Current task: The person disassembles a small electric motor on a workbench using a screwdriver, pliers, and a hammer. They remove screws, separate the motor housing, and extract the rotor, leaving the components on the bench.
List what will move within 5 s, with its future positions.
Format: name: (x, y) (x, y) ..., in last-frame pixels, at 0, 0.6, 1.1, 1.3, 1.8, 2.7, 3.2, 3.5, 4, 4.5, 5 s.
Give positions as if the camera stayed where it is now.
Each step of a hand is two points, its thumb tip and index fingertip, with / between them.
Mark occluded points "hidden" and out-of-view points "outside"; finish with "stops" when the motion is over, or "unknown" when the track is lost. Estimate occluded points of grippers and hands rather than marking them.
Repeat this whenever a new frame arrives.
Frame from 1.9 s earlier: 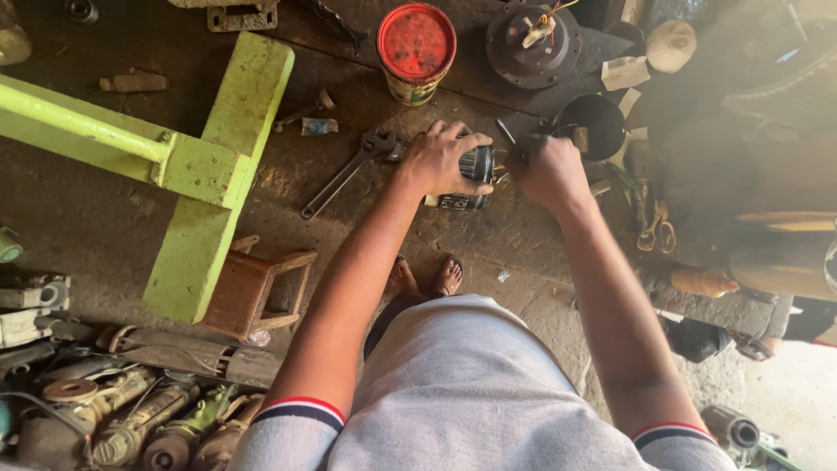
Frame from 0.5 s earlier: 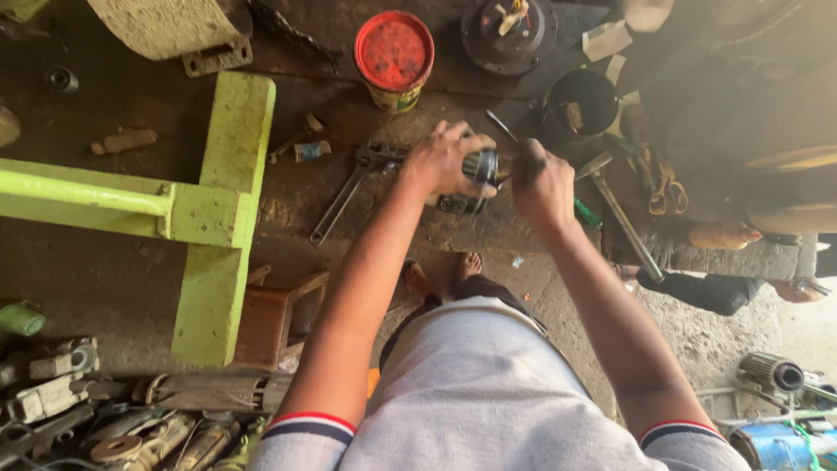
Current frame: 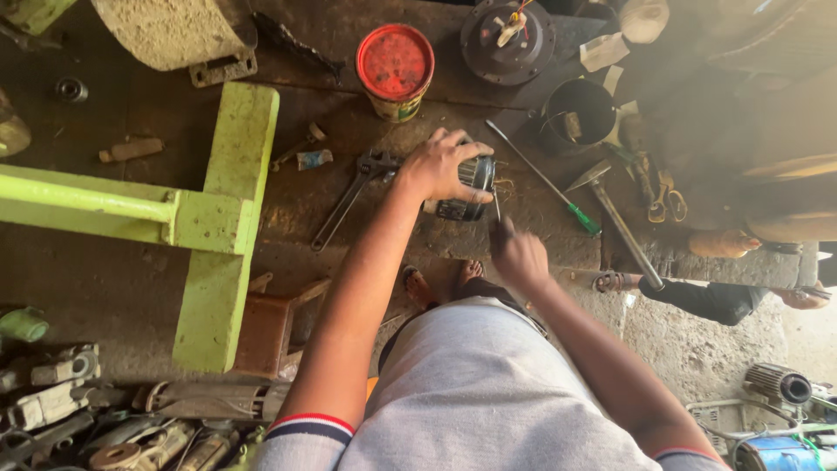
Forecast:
small silver spanner: (497, 207) (500, 208) (507, 201) (502, 185) hidden hidden hidden hidden hidden hidden (528, 206)
left hand: (487, 205)/(489, 149) (489, 204)/(489, 147) (492, 171)/(494, 138) (484, 168)/(487, 116) (482, 168)/(486, 117) (484, 160)/(488, 129) (486, 158)/(485, 143) (485, 158)/(486, 143) (483, 160)/(486, 144) (486, 158)/(486, 145) (487, 167)/(490, 156)
right hand: (490, 232)/(502, 228) (505, 237)/(512, 240) (511, 218)/(520, 214) (504, 179)/(510, 175) (509, 177)/(524, 177) (503, 190)/(496, 183) (515, 181)/(502, 181) (516, 182)/(498, 177) (509, 194)/(497, 184) (510, 191)/(500, 187) (535, 216)/(542, 187)

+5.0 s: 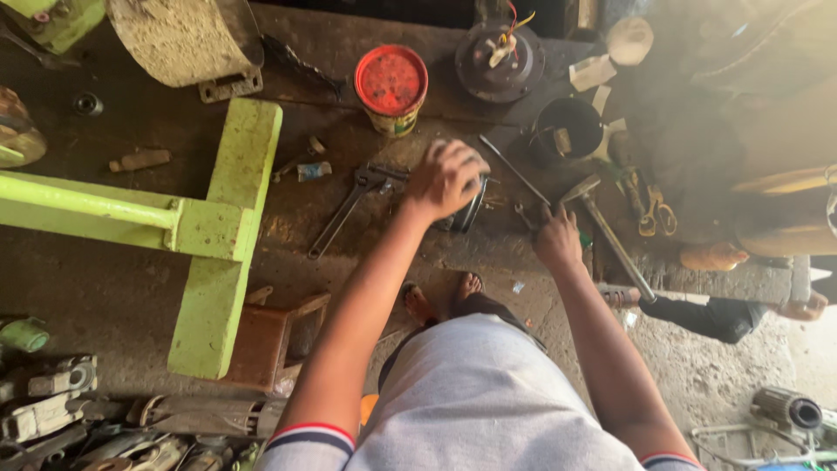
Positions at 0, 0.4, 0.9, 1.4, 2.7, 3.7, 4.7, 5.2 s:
small black finned electric motor: (460, 205) (447, 185) (446, 188) (445, 190) (445, 177) (452, 180) stops
small silver spanner: (524, 216) (524, 216) (524, 216) (524, 216) (555, 209) (502, 171) (476, 218) (497, 204)
left hand: (482, 181)/(484, 171) (490, 208)/(484, 206) (487, 211)/(487, 192) (492, 215)/(496, 191) (485, 196)/(483, 197) (479, 205)/(477, 182) stops
right hand: (530, 230)/(536, 202) (533, 223)/(537, 216) (534, 230)/(540, 197) (536, 228)/(534, 210) (547, 212)/(546, 204) (506, 157)/(501, 172) (475, 235)/(478, 223) (502, 214)/(501, 203)

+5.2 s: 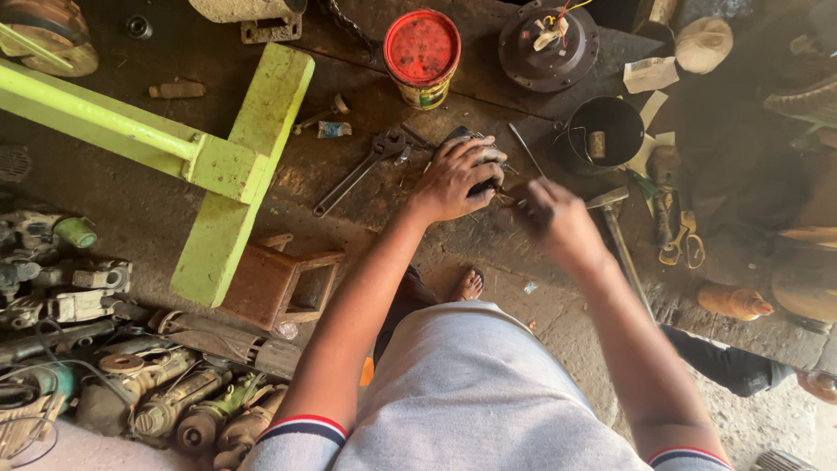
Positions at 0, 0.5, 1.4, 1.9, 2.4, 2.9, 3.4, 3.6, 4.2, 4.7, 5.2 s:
small silver spanner: (511, 199) (520, 188) (514, 193) (510, 197) (519, 199) (517, 199) (510, 200) (508, 200) (521, 185) (558, 147) (563, 213)
right hand: (511, 211)/(513, 199) (538, 191)/(534, 173) (502, 228)/(504, 218) (527, 221)/(521, 213) (528, 216)/(536, 211) (521, 223)/(531, 221) (524, 227)/(528, 225) (498, 219)/(510, 225) (518, 188)/(527, 192) (545, 188)/(551, 181) (549, 235)/(550, 229)

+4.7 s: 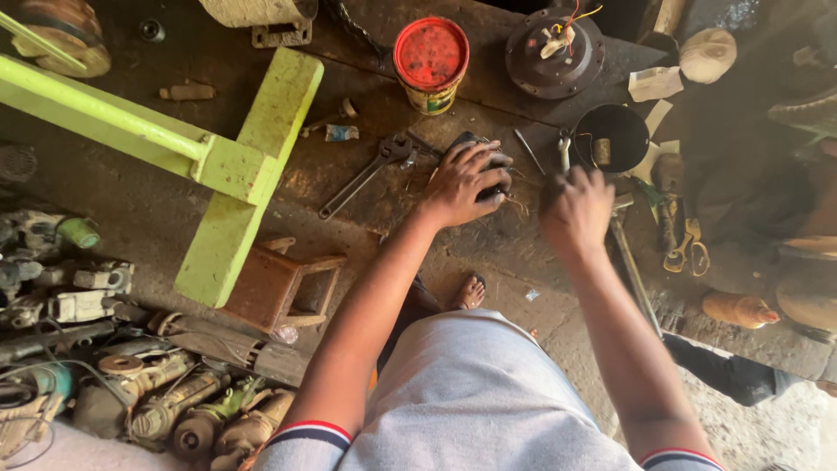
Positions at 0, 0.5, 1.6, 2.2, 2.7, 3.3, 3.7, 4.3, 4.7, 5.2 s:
small silver spanner: (564, 153) (568, 220) (562, 212) stops
left hand: (502, 199)/(501, 185) (506, 195)/(509, 193) (482, 220)/(503, 150) (481, 216)/(506, 149) (483, 216)/(505, 148) (487, 215)/(504, 148) (483, 215)/(502, 148) (481, 220)/(495, 156) (475, 170)/(431, 115) (398, 147)/(412, 144)
right hand: (549, 194)/(555, 188) (553, 241)/(554, 235) (527, 179)/(514, 187) (526, 175)/(508, 192) (521, 176)/(509, 190) (611, 141)/(616, 131) (496, 181)/(502, 174) (612, 145)/(613, 137) (573, 213)/(571, 200) (530, 252)/(531, 237)

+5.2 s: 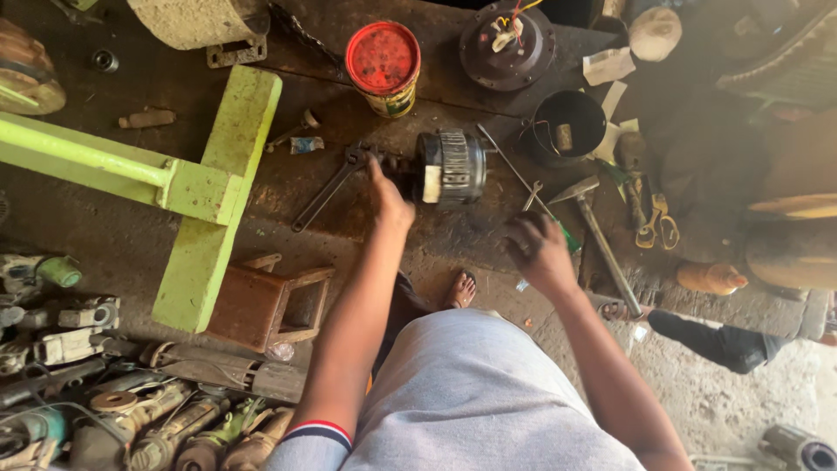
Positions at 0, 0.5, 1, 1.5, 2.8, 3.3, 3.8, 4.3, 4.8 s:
small black finned electric motor: (449, 166) (453, 193) (446, 195) (446, 195) (446, 195) (450, 194) stops
left hand: (368, 153)/(382, 148) (446, 142)/(447, 181) (427, 165)/(412, 138) (424, 135)/(425, 137) (436, 200)/(434, 189) (437, 204)/(433, 201) (432, 178)/(430, 162) (449, 177)/(447, 172) (449, 179)/(447, 175)
right hand: (507, 242)/(507, 227) (524, 233)/(532, 211) (475, 191)/(486, 166) (543, 158)/(542, 161) (538, 146)/(534, 145) (444, 222)/(455, 178) (442, 230)/(455, 166) (451, 235)/(461, 162) (451, 238)/(458, 164)

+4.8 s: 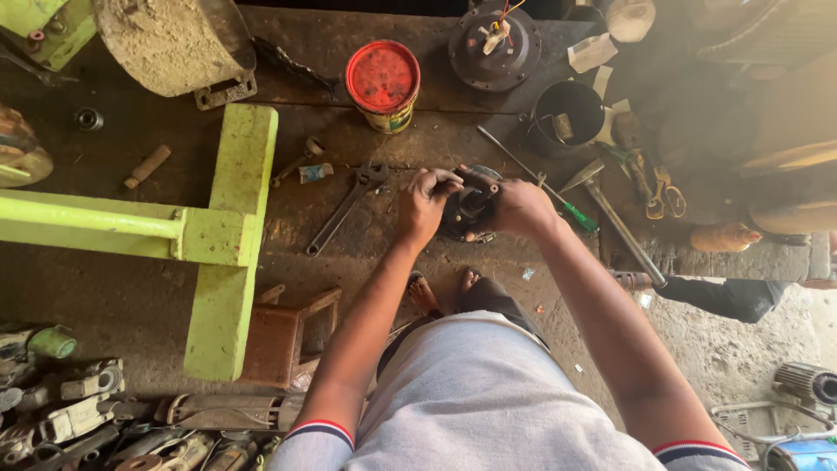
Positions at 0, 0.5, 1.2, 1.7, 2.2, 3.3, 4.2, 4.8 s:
long thin motor bolt: hidden hidden (474, 199) (474, 201) hidden (516, 190) stops
left hand: (458, 183)/(456, 180) (456, 224)/(434, 181) (475, 226)/(458, 175) (479, 234)/(451, 176) (452, 230)/(441, 223) (457, 211)/(457, 211) (449, 208)/(453, 210) (469, 214)/(449, 184)
right hand: (469, 240)/(463, 167) (479, 212)/(491, 184) (470, 222)/(464, 214) (484, 206)/(491, 201) (508, 186)/(504, 173) (578, 215)/(597, 191) (518, 231)/(524, 208) (507, 216)/(509, 202)

